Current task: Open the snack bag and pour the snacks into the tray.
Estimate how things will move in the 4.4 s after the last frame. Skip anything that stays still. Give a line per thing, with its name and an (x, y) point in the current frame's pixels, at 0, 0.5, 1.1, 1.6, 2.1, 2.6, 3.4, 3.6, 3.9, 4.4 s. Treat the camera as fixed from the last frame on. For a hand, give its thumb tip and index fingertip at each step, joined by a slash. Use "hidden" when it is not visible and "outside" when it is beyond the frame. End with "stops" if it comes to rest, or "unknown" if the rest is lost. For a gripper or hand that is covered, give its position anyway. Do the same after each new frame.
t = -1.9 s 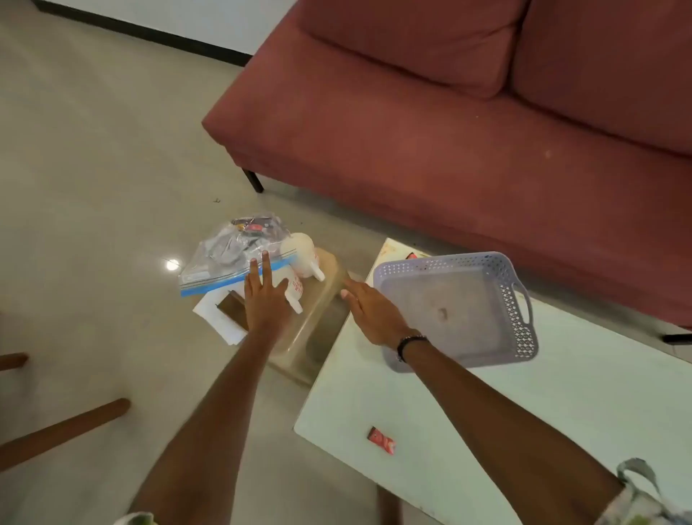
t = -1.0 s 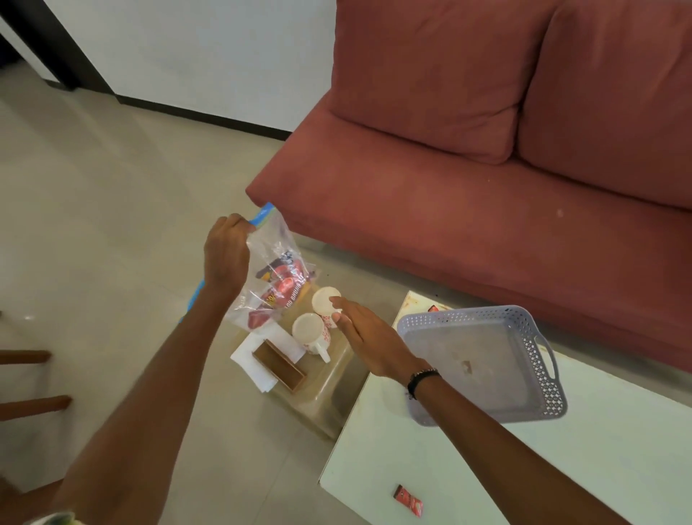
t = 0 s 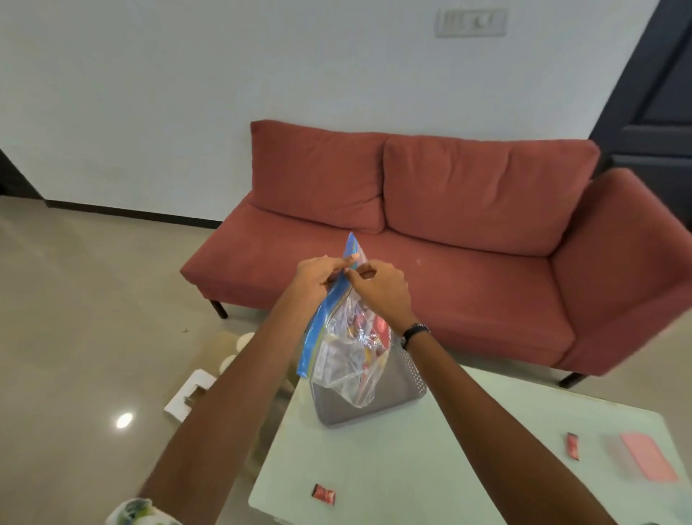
clear zip bag with blue seal: (346, 336) (366, 349) (379, 359) (365, 328) (381, 458) (384, 414) (372, 453) (376, 456) (385, 465) (377, 455)
left hand: (359, 261)/(338, 260) (390, 282)/(388, 278) (384, 281)/(387, 283) (370, 263)/(365, 265) (392, 367)/(388, 376) (396, 417)/(396, 417) (381, 424)/(388, 441) (382, 421)/(387, 440) (384, 415)/(390, 434) (383, 415)/(382, 435)
right hand: (346, 269)/(352, 275) (380, 265)/(384, 285) (378, 306)/(385, 301) (370, 391)/(371, 383) (378, 399)/(377, 391) (390, 425)/(390, 428) (384, 438)/(380, 449) (387, 427)/(382, 444) (390, 420)/(373, 429) (390, 419)/(386, 434)

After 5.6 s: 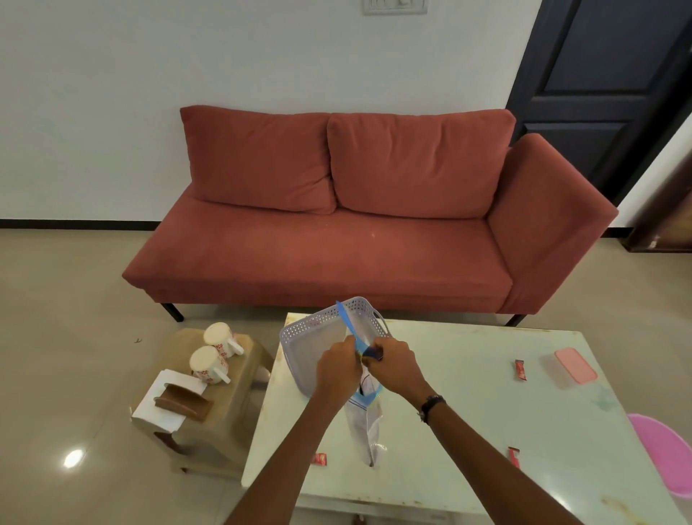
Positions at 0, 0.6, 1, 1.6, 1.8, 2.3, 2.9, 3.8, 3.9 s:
clear zip bag with blue seal: (364, 401) (365, 398) (373, 388) (361, 394) (358, 395) (368, 407) (368, 391) (339, 298) (335, 298)
red and yellow snack packet: hidden hidden hidden hidden hidden hidden (355, 374) (378, 231) (379, 246)
left hand: (357, 345)/(352, 345) (358, 343)/(354, 343) (354, 325)/(354, 338) (326, 334)/(329, 359) (324, 340)/(329, 363) (337, 343)/(334, 352) (326, 333)/(330, 345) (297, 278)/(308, 290) (294, 281)/(303, 292)
right hand: (367, 357)/(369, 357) (367, 347)/(365, 346) (376, 332)/(380, 330) (388, 336)/(390, 339) (388, 342)/(383, 343) (362, 385)/(359, 393) (359, 346)/(359, 353) (394, 226)/(399, 228) (394, 243)/(397, 243)

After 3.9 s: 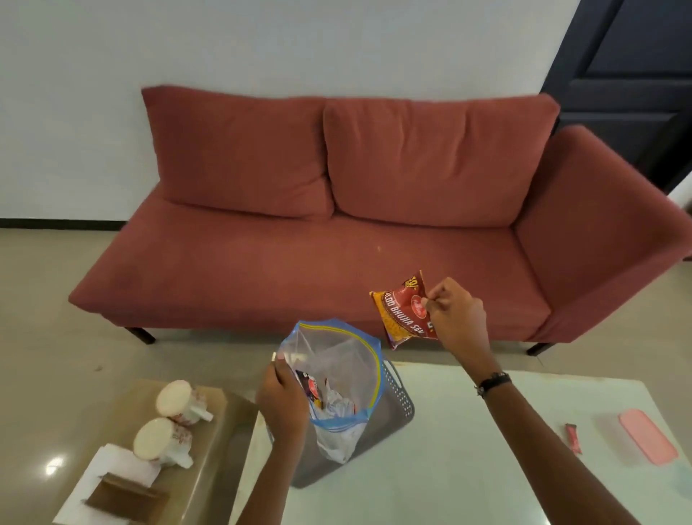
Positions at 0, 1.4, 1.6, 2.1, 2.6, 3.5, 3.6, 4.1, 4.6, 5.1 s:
clear zip bag with blue seal: (335, 384) (332, 408) (332, 424) (325, 436) (333, 435) (329, 417) (329, 422) (320, 412) (336, 410) (325, 416)
red and yellow snack packet: (405, 312) (370, 360) stops
red and yellow snack packet: hidden hidden hidden hidden hidden (335, 414) (340, 399) (390, 378) (389, 396) (391, 400)
left hand: (273, 360)/(288, 374) (290, 389)/(299, 406) (290, 401)/(299, 416) (281, 411)/(292, 420) (286, 407)/(294, 419) (291, 388)/(290, 392) (295, 388)/(292, 390) (297, 403)/(304, 396) (320, 407)/(321, 390) (298, 420)/(303, 396)
right hand: (426, 300)/(431, 302) (325, 421)/(322, 426) (339, 451)/(341, 459) (329, 440)/(323, 443) (358, 453)/(350, 452) (349, 396)/(341, 391) (360, 387)/(356, 382) (407, 371)/(407, 369) (404, 391)/(405, 389) (325, 388)/(317, 389)

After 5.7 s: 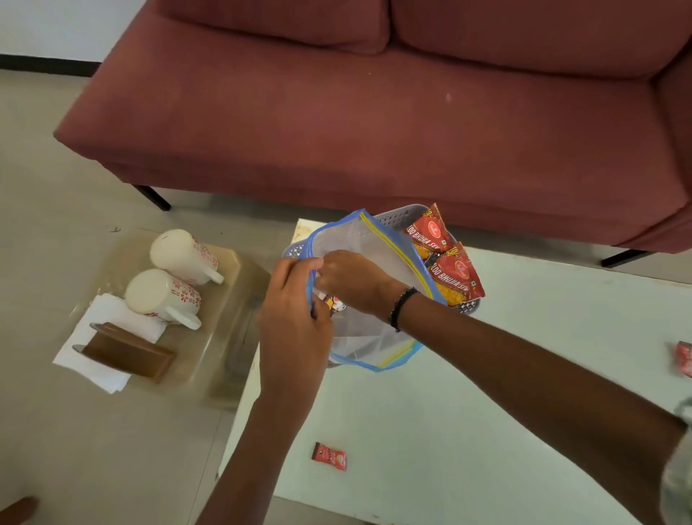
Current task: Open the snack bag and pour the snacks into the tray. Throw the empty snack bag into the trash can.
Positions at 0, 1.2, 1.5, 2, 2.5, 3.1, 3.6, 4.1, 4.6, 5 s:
clear zip bag with blue seal: (373, 290) (337, 269) (338, 272) (352, 277) (405, 396) outside outside (603, 454) outside outside
salted peanuts packet: (333, 301) (418, 273) (410, 275) (417, 271) stops
left hand: (307, 296)/(318, 260) (287, 279)/(292, 244) (290, 284)/(295, 249) (305, 288)/(309, 252) (335, 384)/(347, 338) outside/(530, 478) (484, 462)/(472, 429) (507, 409)/(519, 410) (689, 460)/(685, 432) outside
right hand: (351, 296)/(344, 300) (442, 251)/(434, 254) (437, 255)/(432, 256) (452, 293)/(443, 286) (481, 328)/(469, 304) outside outside/(651, 432) (623, 450)/(623, 439) outside outside

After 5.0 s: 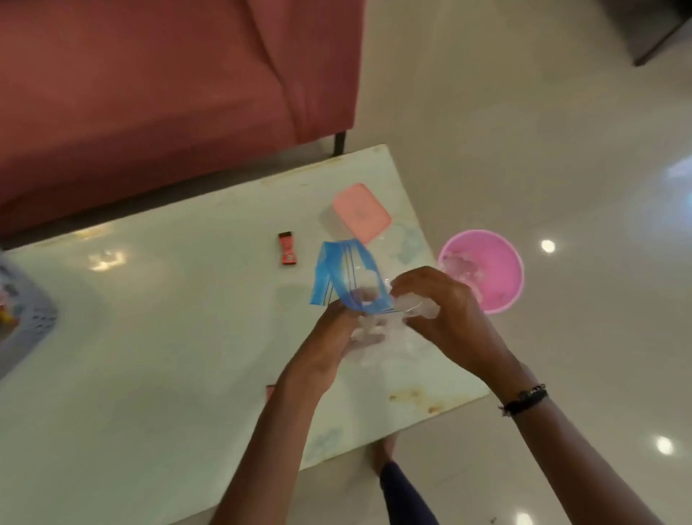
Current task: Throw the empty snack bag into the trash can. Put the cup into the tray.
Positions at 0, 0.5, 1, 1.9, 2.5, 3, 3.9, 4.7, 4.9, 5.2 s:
clear zip bag with blue seal: (373, 303) (501, 263) (464, 267) (491, 274) (491, 274) hidden hidden hidden hidden hidden
left hand: (385, 298)/(397, 296) (480, 271)/(493, 271) (459, 272)/(472, 269) (424, 247)/(435, 241) (5, 385)/(28, 362) outside outside outside outside outside
right hand: (399, 315)/(391, 290) (531, 282)/(525, 272) (475, 292)/(477, 270) (461, 250)/(464, 232) (100, 353)/(104, 324) outside outside outside outside outside

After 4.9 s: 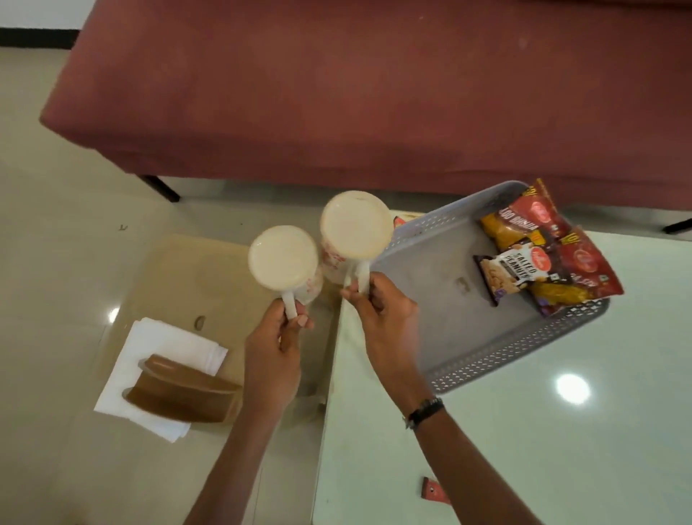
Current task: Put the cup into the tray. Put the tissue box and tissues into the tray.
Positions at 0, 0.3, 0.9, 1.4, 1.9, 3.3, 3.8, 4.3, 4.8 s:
white mug with red flowers: (287, 263) (426, 250) (463, 254) (456, 254) stops
white mug with red flowers: (355, 233) (505, 276) (506, 311) (490, 298) stops
brown wooden tissue holder: (184, 391) (184, 391) (184, 391) (184, 391) (184, 391) (179, 373) (375, 293) (407, 314) (414, 317)
left hand: (298, 314)/(309, 311) (403, 292)/(414, 300) (431, 272)/(435, 280) (417, 277)/(435, 277) (418, 279)/(415, 260) (191, 406)/(151, 376) (398, 335)/(369, 289) (417, 337)/(402, 299) (412, 331)/(391, 300)
right hand: (349, 290)/(358, 304) (462, 323)/(464, 329) (455, 328)/(454, 322) (447, 315)/(441, 309) (450, 339)/(455, 329) (197, 385)/(186, 361) (414, 330)/(405, 305) (441, 330)/(430, 313) (439, 322)/(439, 305)

